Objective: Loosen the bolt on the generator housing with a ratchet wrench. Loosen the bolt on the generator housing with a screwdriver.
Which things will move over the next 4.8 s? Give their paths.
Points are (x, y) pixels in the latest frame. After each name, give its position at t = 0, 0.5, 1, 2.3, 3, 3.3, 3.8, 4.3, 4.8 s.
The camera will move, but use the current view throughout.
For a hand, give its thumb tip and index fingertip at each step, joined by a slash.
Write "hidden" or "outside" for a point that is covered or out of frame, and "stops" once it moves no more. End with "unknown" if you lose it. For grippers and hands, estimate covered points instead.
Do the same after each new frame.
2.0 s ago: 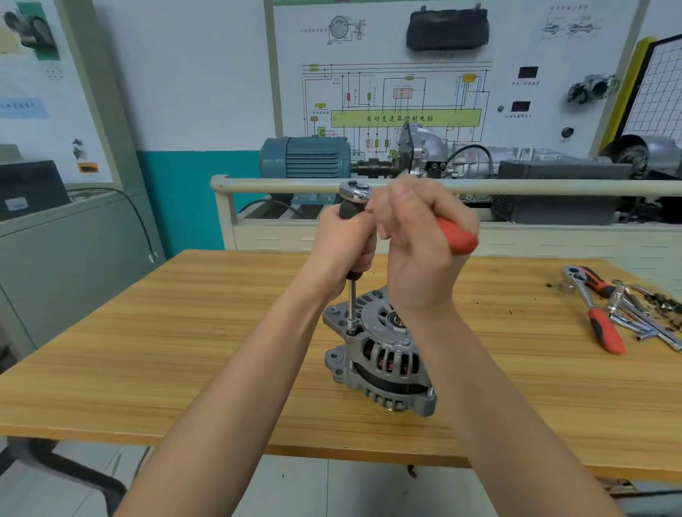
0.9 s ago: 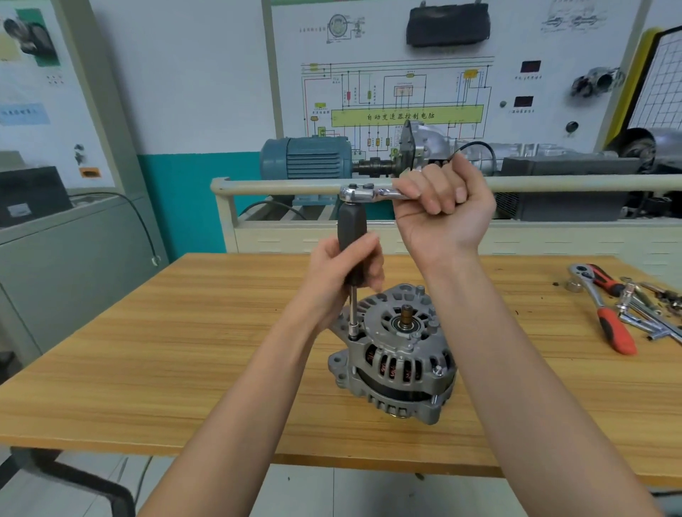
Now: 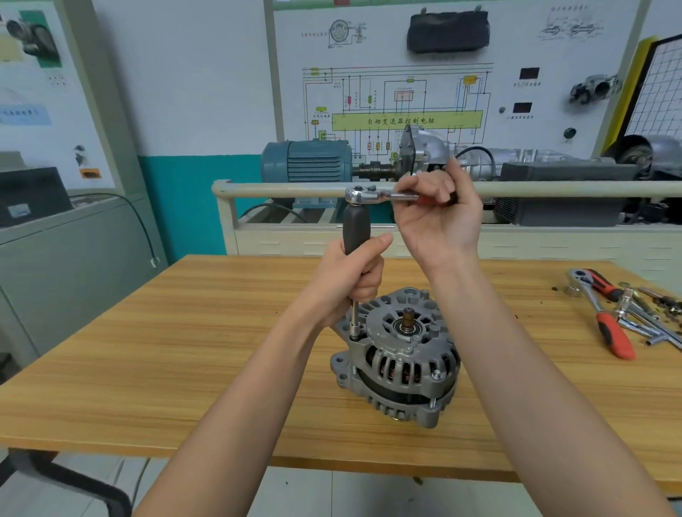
small ratchet wrench with red handle: (403, 197) (400, 192) (414, 196) (482, 383) (491, 395) (497, 404) (497, 404) (497, 404) hidden
black-handled socket screwdriver: (356, 263) (354, 263) (356, 262) (360, 267) (367, 269) (400, 283) (425, 283) (420, 287) (403, 279)
silver generator (alternator): (400, 355) (400, 355) (400, 355) (400, 355) (394, 364) (402, 365) (414, 373) (415, 376) (409, 356)
left hand: (391, 239)/(359, 265) (380, 246)/(368, 266) (382, 244)/(365, 263) (387, 250)/(374, 267) (407, 258)/(379, 275) (440, 240)/(421, 255) (465, 239)/(437, 257) (457, 249)/(442, 270) (415, 297)/(415, 275)
right hand: (441, 159)/(450, 193) (397, 198)/(394, 195) (361, 208)/(354, 186) (462, 361)/(467, 356) (367, 312)/(365, 310) (377, 326)/(362, 320) (412, 294)/(402, 295) (397, 343)/(395, 332) (390, 329)/(380, 328)

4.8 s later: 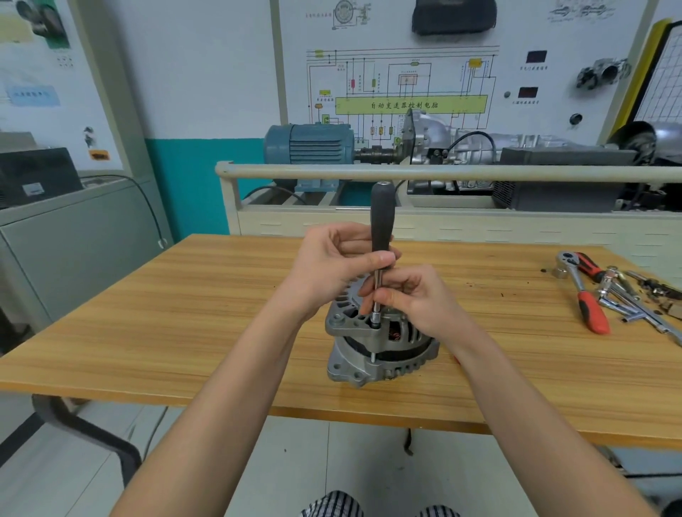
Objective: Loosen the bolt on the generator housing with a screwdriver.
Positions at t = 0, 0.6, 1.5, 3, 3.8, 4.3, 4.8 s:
black-handled socket screwdriver: (380, 245) (360, 247) (381, 234) stops
left hand: (389, 260)/(390, 241) (365, 260)/(379, 241) (389, 250)/(391, 236) (385, 242)/(394, 221) (382, 240)/(391, 225) (404, 243)/(383, 231) (383, 236)/(396, 225)
right hand: (369, 292)/(358, 289) (348, 307)/(352, 303) (371, 289)/(369, 283) (367, 281)/(366, 272) (363, 274)/(372, 270) (373, 272)/(363, 262) (365, 278)/(366, 267)

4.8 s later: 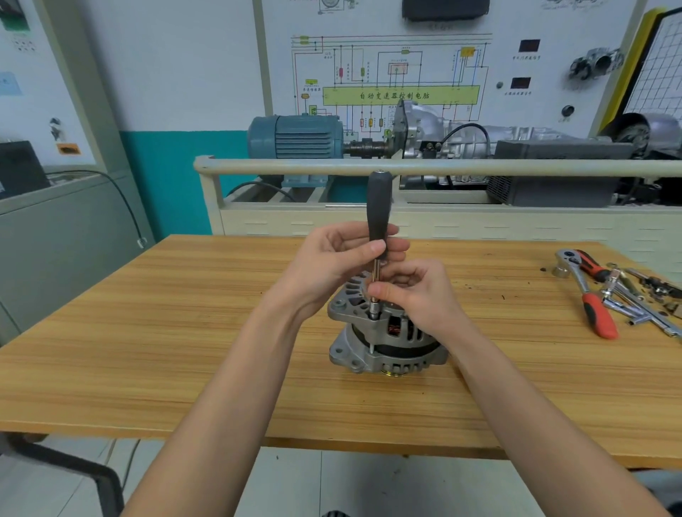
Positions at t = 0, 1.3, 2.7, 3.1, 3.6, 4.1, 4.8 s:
left hand: (384, 246)/(398, 231) (393, 247)/(369, 228) (386, 239)/(384, 223) (399, 252)/(369, 235) (378, 242)/(375, 219) (376, 237)/(390, 222) (372, 242)/(385, 225)
right hand: (362, 290)/(364, 279) (348, 292)/(356, 277) (353, 292)/(358, 282) (353, 291)/(353, 277) (358, 285)/(351, 284) (360, 283)/(354, 278) (355, 283)/(350, 285)

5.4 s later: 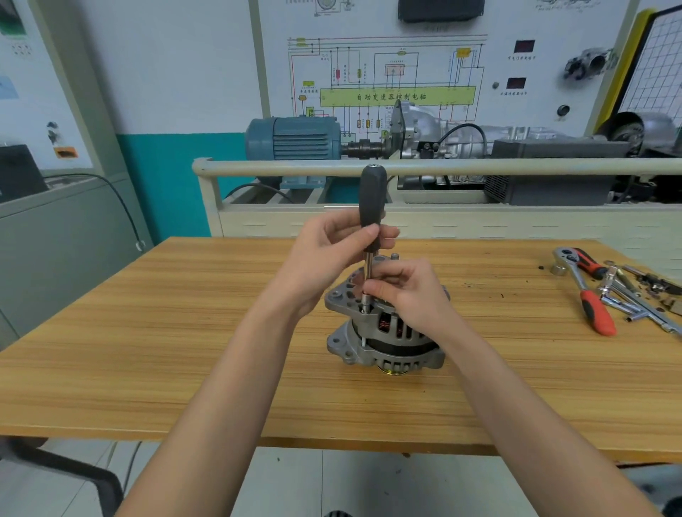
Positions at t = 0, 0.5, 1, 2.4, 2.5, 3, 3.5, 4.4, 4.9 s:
left hand: (374, 231)/(385, 218) (380, 229)/(372, 212) (389, 241)/(367, 218) (376, 262)/(370, 236) (368, 265)/(371, 241) (375, 263)/(373, 248) (379, 263)/(377, 248) (370, 241)/(368, 218) (383, 231)/(378, 218)

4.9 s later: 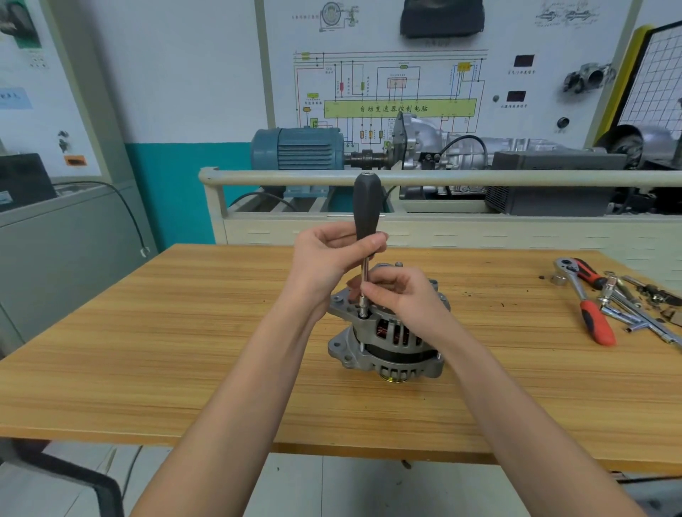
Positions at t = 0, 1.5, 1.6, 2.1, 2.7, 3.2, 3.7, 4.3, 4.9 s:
left hand: (384, 241)/(379, 229) (382, 229)/(380, 210) (386, 232)/(369, 209) (387, 229)/(384, 208) (385, 230)/(378, 215) (374, 223)/(381, 211) (379, 223)/(390, 212) (378, 214)/(388, 205) (385, 220)/(385, 215)
right hand: (357, 288)/(350, 288) (366, 277)/(361, 278) (363, 279)/(358, 273) (366, 280)/(355, 288) (361, 280)/(352, 281) (360, 283)/(353, 293) (359, 281)/(351, 284) (354, 284)/(349, 284) (441, 260)/(429, 260)

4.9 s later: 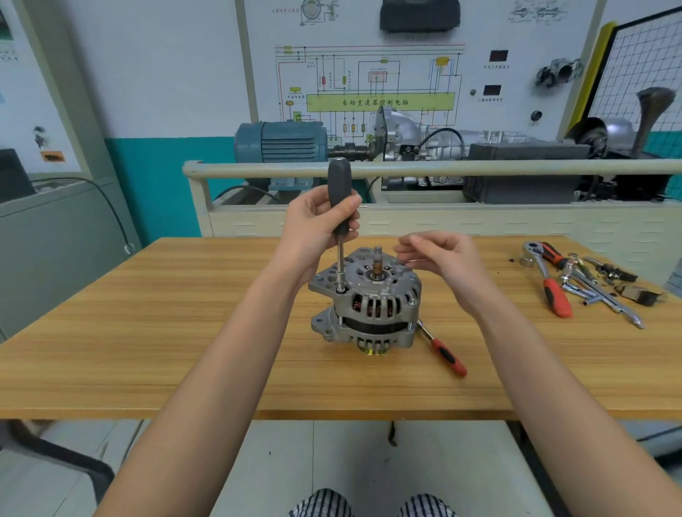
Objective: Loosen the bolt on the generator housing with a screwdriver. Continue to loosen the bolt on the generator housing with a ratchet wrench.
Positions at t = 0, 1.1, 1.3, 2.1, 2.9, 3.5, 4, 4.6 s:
small ratchet wrench with red handle: (440, 348) (442, 238) (415, 183) (375, 140) (365, 139) (365, 145) (374, 147) (365, 150)
left hand: (357, 202)/(357, 198) (360, 196)/(359, 197) (366, 183)/(363, 183) (368, 183)/(353, 189) (368, 182)/(350, 187) (366, 186)/(354, 183) (365, 184)/(346, 188) (362, 176)/(348, 188)
right hand: (410, 239)/(399, 240) (433, 185)/(411, 200) (390, 133)/(385, 152) (333, 133)/(348, 144) (327, 135)/(343, 147) (333, 144)/(346, 153) (422, 158)/(413, 177) (379, 127)/(400, 180)

